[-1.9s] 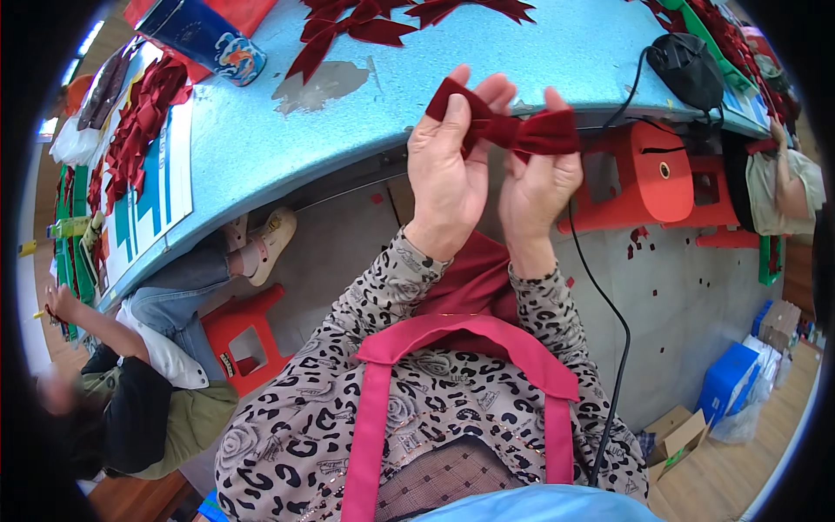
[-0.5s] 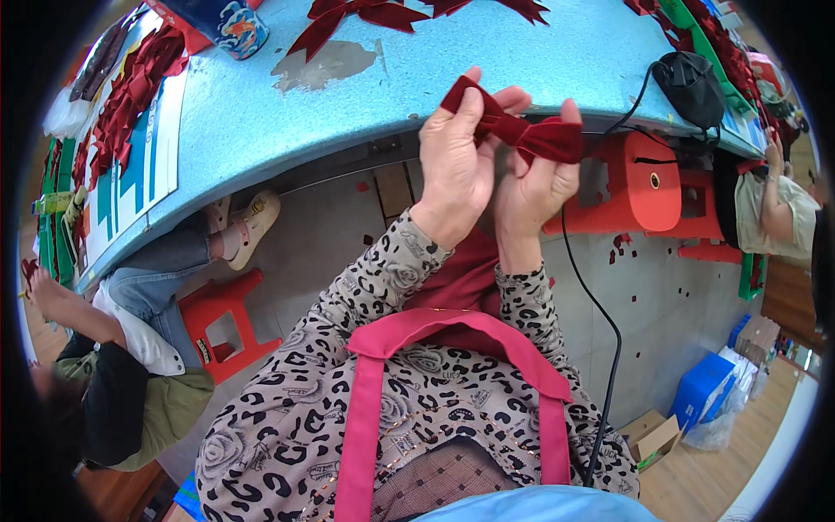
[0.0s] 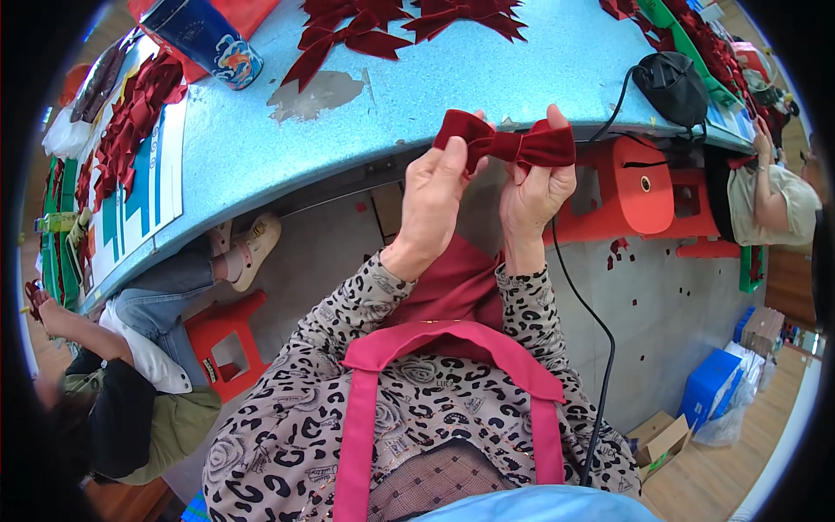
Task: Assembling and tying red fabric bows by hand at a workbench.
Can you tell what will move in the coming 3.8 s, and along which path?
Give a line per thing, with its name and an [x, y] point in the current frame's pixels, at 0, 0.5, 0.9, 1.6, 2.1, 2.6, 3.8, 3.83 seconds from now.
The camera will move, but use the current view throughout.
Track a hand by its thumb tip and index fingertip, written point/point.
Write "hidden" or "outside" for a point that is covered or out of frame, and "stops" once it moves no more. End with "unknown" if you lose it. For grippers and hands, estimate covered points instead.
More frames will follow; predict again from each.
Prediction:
dark red velvet ribbon bow: [506, 145] [538, 62] outside outside outside outside outside outside
left hand: [452, 134]/[474, 117] [471, 52]/[501, 43] outside outside outside outside outside outside
right hand: [538, 137]/[551, 108] [566, 66]/[572, 29] outside outside outside outside outside outside

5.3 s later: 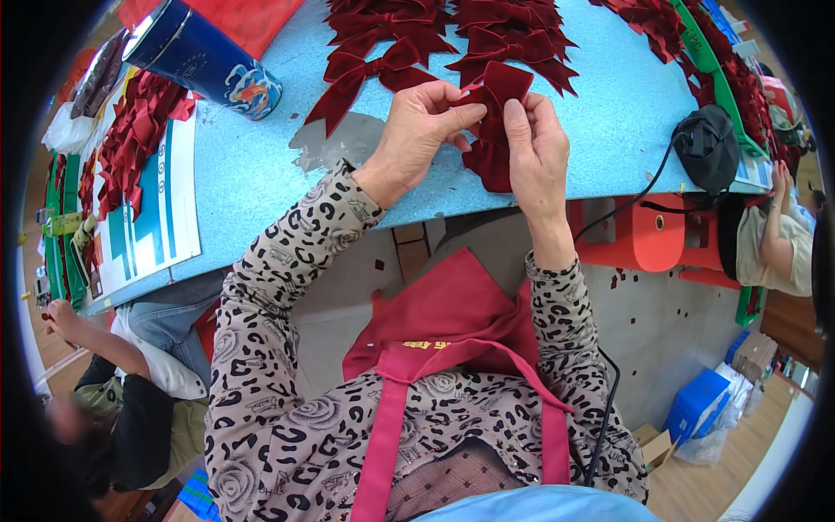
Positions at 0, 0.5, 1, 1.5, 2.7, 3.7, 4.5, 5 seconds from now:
dark red velvet ribbon bow: [493, 125] [474, 122] [477, 108] [527, 105] [562, 231] [557, 330] [528, 330] [531, 330]
left hand: [483, 109]/[481, 106] [460, 108]/[454, 107] [472, 105]/[470, 90] [524, 110]/[525, 83] [543, 246]/[551, 229] [546, 334]/[554, 330] [509, 332]/[513, 328] [515, 333]/[520, 329]
right hand: [508, 103]/[505, 102] [480, 109]/[483, 116] [514, 98]/[499, 97] [557, 135]/[555, 120] [569, 238]/[575, 240] [562, 332]/[566, 328] [543, 332]/[546, 327] [544, 333]/[546, 329]

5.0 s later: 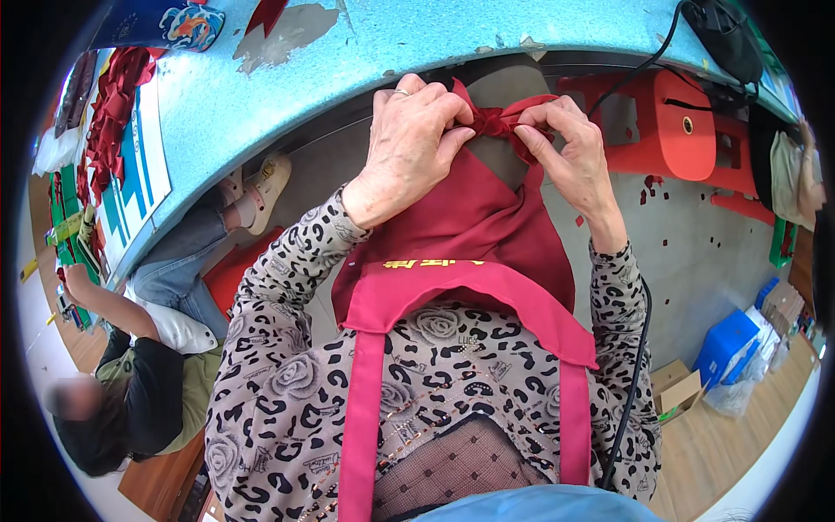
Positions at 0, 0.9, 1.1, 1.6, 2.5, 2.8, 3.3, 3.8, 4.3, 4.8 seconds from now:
dark red velvet ribbon bow: [492, 123] [494, 139] [509, 140] [518, 120] [500, 141] [495, 138] [494, 112] [483, 121] [501, 121] [514, 119]
left hand: [459, 130]/[466, 117] [460, 126]/[479, 120] [472, 138]/[491, 124] [479, 105]/[499, 84] [475, 109]/[489, 98] [474, 107]/[484, 101] [474, 97]/[483, 92] [494, 116]/[492, 98] [505, 108]/[507, 95] [526, 111]/[517, 90]
right hand: [524, 129]/[526, 123] [534, 142]/[530, 137] [543, 134]/[539, 136] [551, 118]/[549, 125] [513, 106]/[507, 102] [509, 110]/[503, 107] [516, 92]/[511, 94] [503, 92]/[501, 94] [518, 85]/[519, 100] [527, 79]/[520, 88]

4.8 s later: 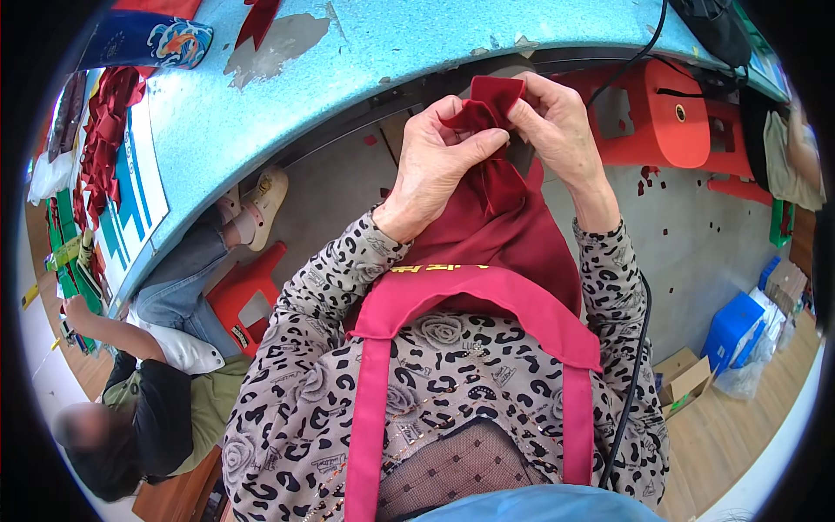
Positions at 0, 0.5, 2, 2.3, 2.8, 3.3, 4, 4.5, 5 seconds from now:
dark red velvet ribbon bow: [491, 138] [510, 133] [515, 96] [496, 81] [495, 79] [509, 92] [486, 114] [462, 125] [450, 107]
left hand: [501, 131]/[492, 107] [522, 128]/[510, 112] [522, 88]/[502, 75] [499, 68]/[477, 52] [500, 81]/[490, 59] [511, 88]/[506, 67] [501, 114]/[501, 99] [464, 111]/[467, 105] [454, 97]/[453, 97]
right hand: [503, 93]/[496, 102] [529, 86]/[517, 81] [543, 55]/[535, 39] [584, 65]/[569, 56] [603, 73]/[587, 46] [563, 98]/[563, 69] [515, 103]/[521, 114] [506, 89]/[501, 102] [505, 72]/[498, 84]

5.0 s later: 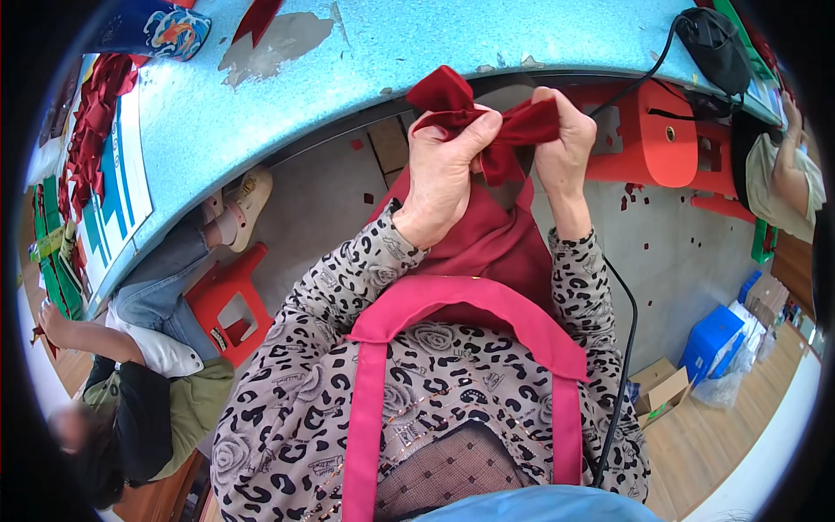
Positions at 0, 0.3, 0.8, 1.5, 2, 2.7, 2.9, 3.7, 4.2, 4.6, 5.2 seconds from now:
dark red velvet ribbon bow: [487, 125] [494, 116] [491, 110] [492, 118] [517, 101] [576, 119] [572, 122] [584, 127] [581, 130] [572, 127] [544, 138]
left hand: [497, 118]/[495, 117] [501, 100]/[498, 100] [498, 88]/[497, 90] [497, 100]/[500, 104] [523, 81]/[526, 87] [596, 119]/[587, 104] [588, 111]/[579, 97] [601, 123]/[594, 104] [597, 125]/[591, 112] [588, 120]/[584, 105] [564, 130]/[561, 117]
right hand: [537, 99]/[529, 109] [543, 94]/[536, 94] [553, 116]/[568, 85] [542, 100]/[543, 100] [603, 72]/[589, 65] [584, 59]/[569, 61] [612, 52]/[587, 55] [605, 80]/[588, 77] [603, 88]/[596, 96] [590, 78]/[586, 87] [562, 87]/[561, 85]

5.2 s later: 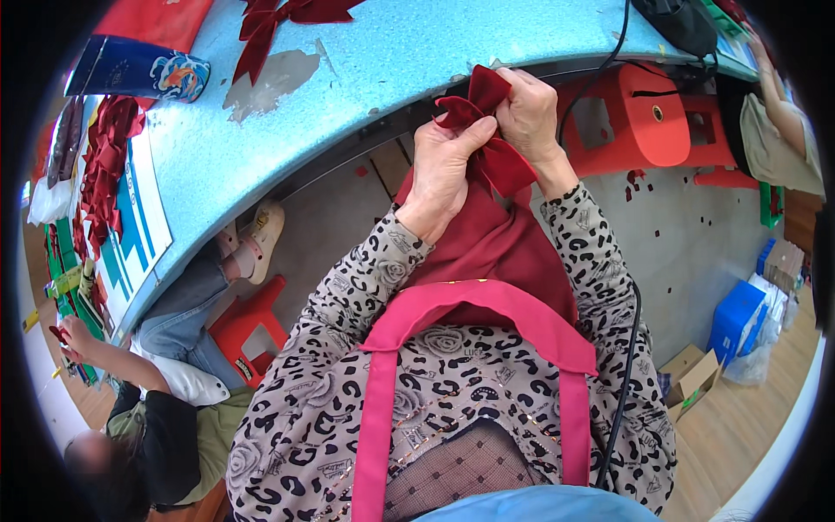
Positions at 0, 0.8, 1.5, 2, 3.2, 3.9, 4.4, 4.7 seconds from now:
dark red velvet ribbon bow: [481, 130] [465, 107] [444, 110] [445, 96] [470, 110] [463, 114] [460, 120] [454, 115]
left hand: [492, 119]/[490, 108] [463, 88]/[477, 95] [444, 100]/[454, 94] [434, 87]/[452, 79] [400, 96]/[440, 86] [401, 98]/[423, 86] [416, 95]/[441, 100] [407, 91]/[432, 92]
right hand: [493, 82]/[492, 81] [498, 73]/[485, 70] [495, 101]/[489, 94] [499, 100]/[493, 82] [504, 94]/[485, 107] [488, 109]/[487, 104] [483, 110]/[480, 109] [476, 108]/[472, 104]

